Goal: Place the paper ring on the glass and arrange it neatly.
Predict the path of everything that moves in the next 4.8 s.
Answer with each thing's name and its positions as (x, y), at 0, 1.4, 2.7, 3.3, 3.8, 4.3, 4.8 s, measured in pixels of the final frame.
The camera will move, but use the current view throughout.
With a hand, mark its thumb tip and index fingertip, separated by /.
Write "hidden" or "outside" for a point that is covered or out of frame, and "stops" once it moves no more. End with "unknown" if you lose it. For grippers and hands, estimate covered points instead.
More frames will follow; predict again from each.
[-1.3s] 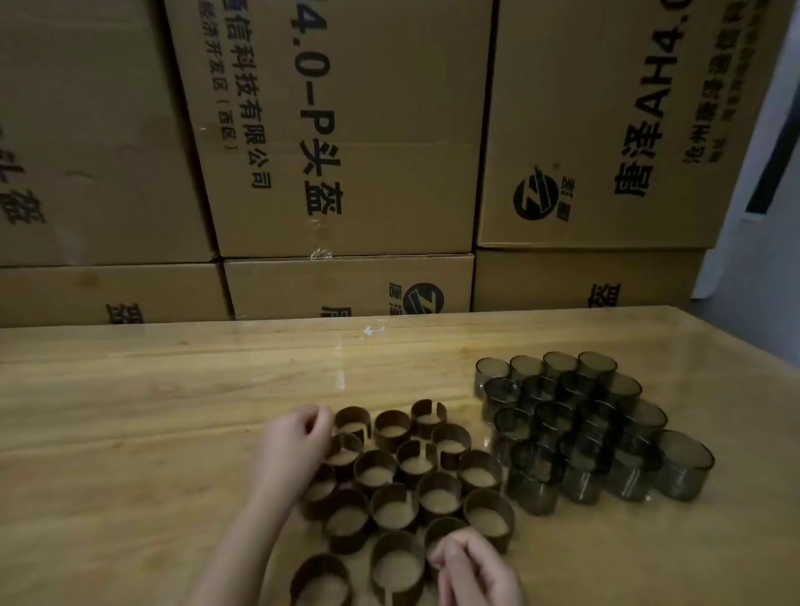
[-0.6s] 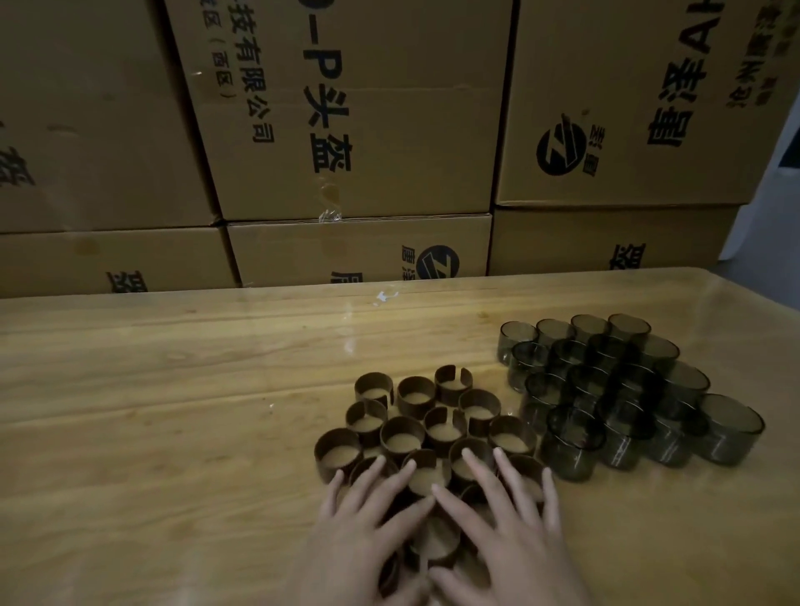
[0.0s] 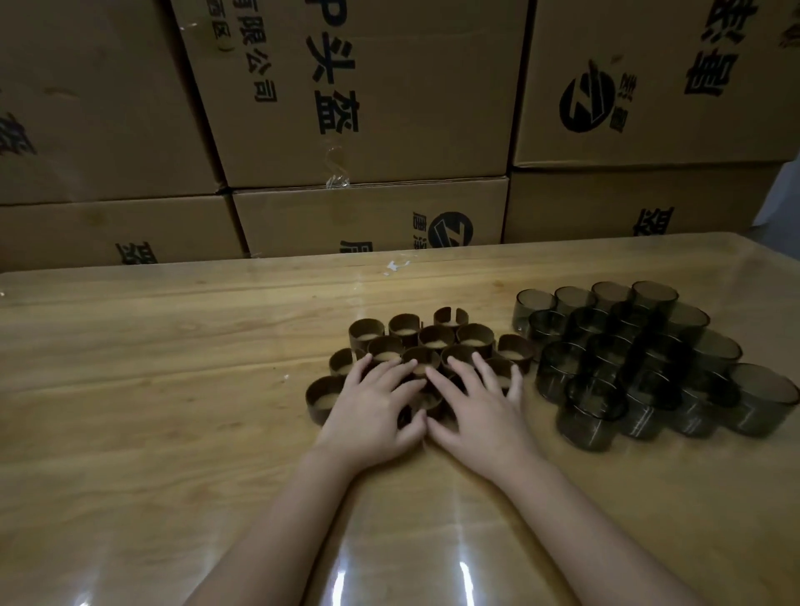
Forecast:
smoky glass cup: (591, 411) (584, 415) (468, 421) (429, 397) (375, 415) (436, 337) (409, 374)
left hand: (426, 411)/(426, 385) (424, 401)/(440, 432) (469, 435)/(471, 403) (411, 392)/(435, 390) (338, 420)/(381, 411) (409, 334)/(442, 338) (387, 367)/(426, 367)
right hand: (421, 411)/(426, 359) (569, 392)/(598, 400) (475, 412)/(472, 421) (479, 402)/(481, 369) (484, 410)/(477, 384) (479, 414)/(472, 394) (484, 413)/(467, 385)

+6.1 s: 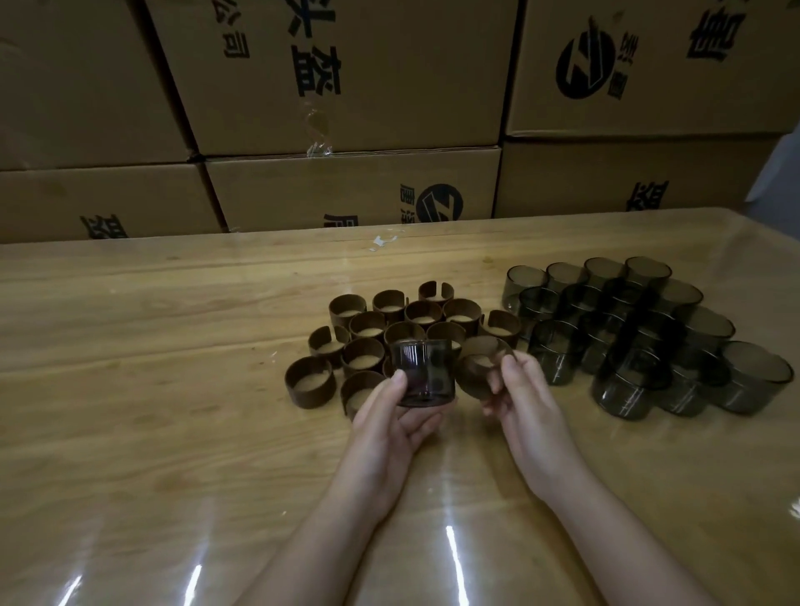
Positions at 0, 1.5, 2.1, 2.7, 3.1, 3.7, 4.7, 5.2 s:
smoky glass cup: (422, 372) (427, 388) (423, 388) (433, 411) (440, 416) (439, 422) (413, 394) (442, 397)
brown paper ring: (482, 367) (501, 374) (464, 402) stops
left hand: (410, 373)/(425, 368) (449, 413)/(412, 357) (429, 393)/(417, 361) (429, 387)/(433, 377) (450, 404)/(447, 372) (423, 378)/(461, 377) (378, 374)/(418, 366) (460, 402)/(445, 365)
right hand: (503, 362)/(480, 360) (492, 370)/(504, 357) (453, 400)/(447, 347) (439, 405)/(432, 347) (453, 404)/(434, 357) (432, 418)/(426, 380) (399, 446)/(422, 359) (492, 395)/(461, 346)

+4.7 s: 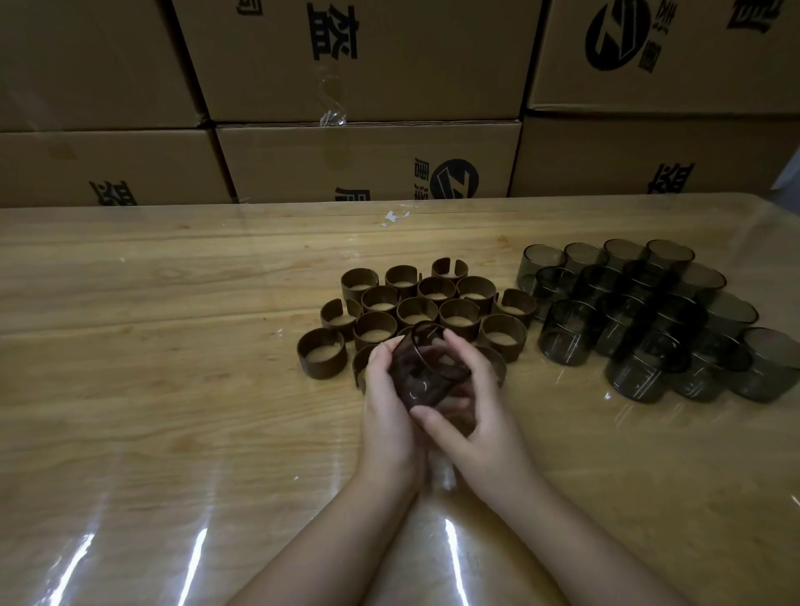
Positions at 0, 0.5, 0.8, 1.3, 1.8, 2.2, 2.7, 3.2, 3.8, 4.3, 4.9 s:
smoky glass cup: (429, 366) (459, 370) (423, 349) (439, 356) (454, 362) (459, 376) (465, 378) (465, 379) (449, 368) (455, 364) (466, 351)
brown paper ring: (489, 369) (489, 369) (489, 369) (528, 323) (487, 374) (467, 377) (457, 377) (451, 379) (448, 384) (453, 382) (468, 352)
left hand: (393, 345)/(433, 339) (480, 373)/(461, 339) (437, 371)/(424, 320) (448, 356)/(435, 326) (458, 360)/(455, 328) (486, 393)/(467, 336) (473, 380)/(463, 342) (472, 380)/(467, 346) (427, 342)/(457, 343) (426, 342)/(443, 335) (451, 369)/(437, 326)
right hand: (414, 416)/(441, 330) (514, 367)/(480, 319) (500, 396)/(477, 362) (511, 350)/(525, 328) (509, 342)/(481, 329) (496, 358)/(472, 332) (503, 355)/(462, 343) (497, 351)/(459, 355) (485, 351)/(444, 350) (483, 354)/(462, 324) (487, 358)/(484, 310)

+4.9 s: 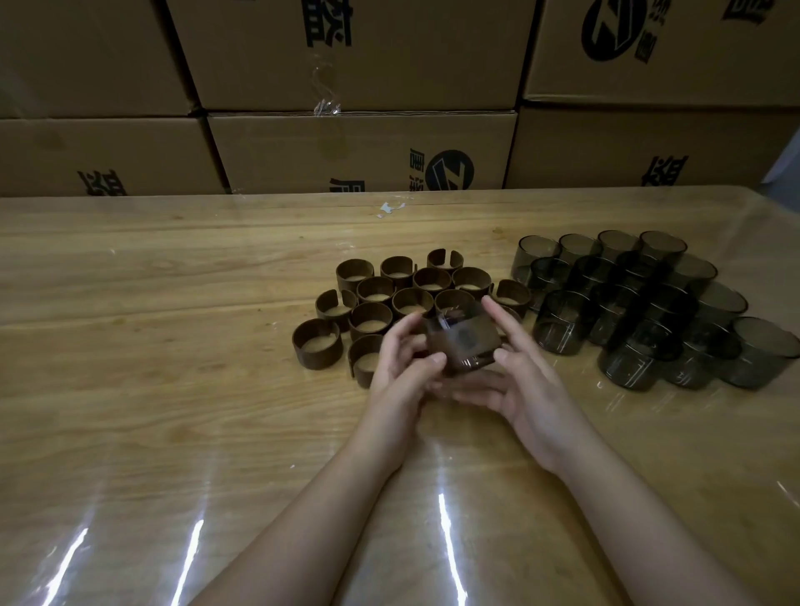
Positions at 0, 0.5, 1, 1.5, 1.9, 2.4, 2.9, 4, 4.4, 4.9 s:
smoky glass cup: (461, 340) (459, 342) (461, 345) (459, 340) (463, 330) (445, 323) (446, 320) (362, 267) (321, 233) (336, 239)
brown paper ring: (464, 340) (459, 344) (460, 343) (459, 339) (462, 329) (445, 322) (445, 321) (365, 283) (322, 241) (336, 247)
left hand: (447, 358)/(433, 316) (453, 350)/(444, 304) (449, 345)/(448, 308) (447, 339)/(430, 308) (436, 337)/(433, 307) (430, 338)/(430, 323) (419, 348)/(417, 328) (388, 304)/(348, 264) (332, 242)/(297, 227) (336, 259)/(310, 229)
right hand: (482, 347)/(479, 299) (474, 350)/(471, 300) (470, 343)/(466, 310) (473, 335)/(481, 295) (483, 340)/(471, 319) (463, 352)/(462, 323) (459, 356)/(470, 319) (474, 351)/(458, 336) (466, 353)/(453, 348) (474, 351)/(452, 348)

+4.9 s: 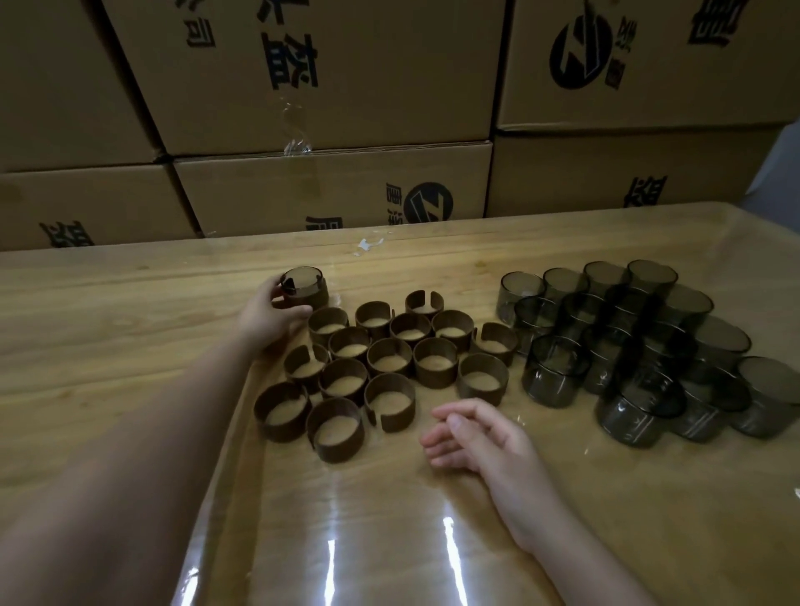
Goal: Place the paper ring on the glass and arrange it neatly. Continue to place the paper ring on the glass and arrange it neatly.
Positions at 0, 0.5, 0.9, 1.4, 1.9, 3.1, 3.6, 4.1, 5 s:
smoky glass cup: (555, 370) (555, 370) (555, 370) (555, 370) (551, 369) (452, 397) (409, 404) (420, 406) (436, 422)
left hand: (309, 307)/(281, 276) (312, 309)/(285, 279) (314, 306)/(284, 280) (310, 305)/(272, 275) (451, 422)/(470, 437) (466, 459)/(424, 373) (446, 447)/(396, 365) (445, 438)/(405, 366) (457, 462)/(427, 382)
right hand: (453, 421)/(430, 415) (446, 421)/(427, 417) (443, 421)/(426, 419) (451, 415)/(432, 415) (537, 392)/(544, 346) (477, 420)/(468, 393) (452, 416)/(443, 401) (445, 421)/(440, 374) (433, 433)/(439, 390)

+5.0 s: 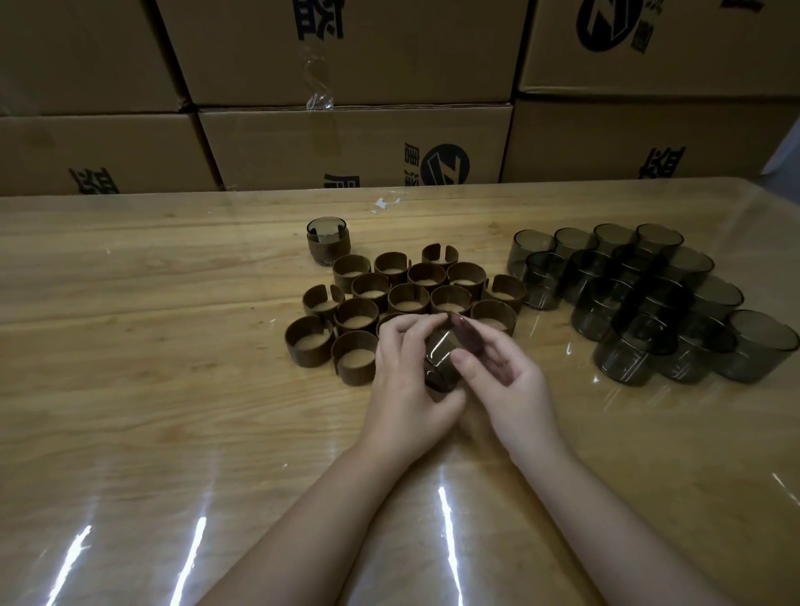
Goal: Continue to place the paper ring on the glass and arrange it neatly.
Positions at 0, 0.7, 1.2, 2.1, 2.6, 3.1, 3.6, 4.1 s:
smoky glass cup: (450, 354) (444, 377) (476, 363) (449, 361) (468, 348) (437, 334) (448, 343) (448, 338)
brown paper ring: (492, 317) (492, 317) (492, 317) (492, 317) (492, 317) (492, 317) (498, 336) (483, 316)
left hand: (468, 383)/(445, 314) (430, 337)/(473, 348) (499, 375)/(494, 323) (412, 324)/(452, 338) (445, 340)/(453, 315) (452, 338)/(444, 321) (480, 366)/(436, 302) (474, 373)/(452, 304)
right hand: (449, 355)/(456, 318) (434, 381)/(429, 346) (497, 329)/(478, 326) (423, 380)/(445, 308) (443, 376)/(475, 303) (465, 354)/(465, 300) (487, 355)/(490, 331) (491, 338)/(482, 326)

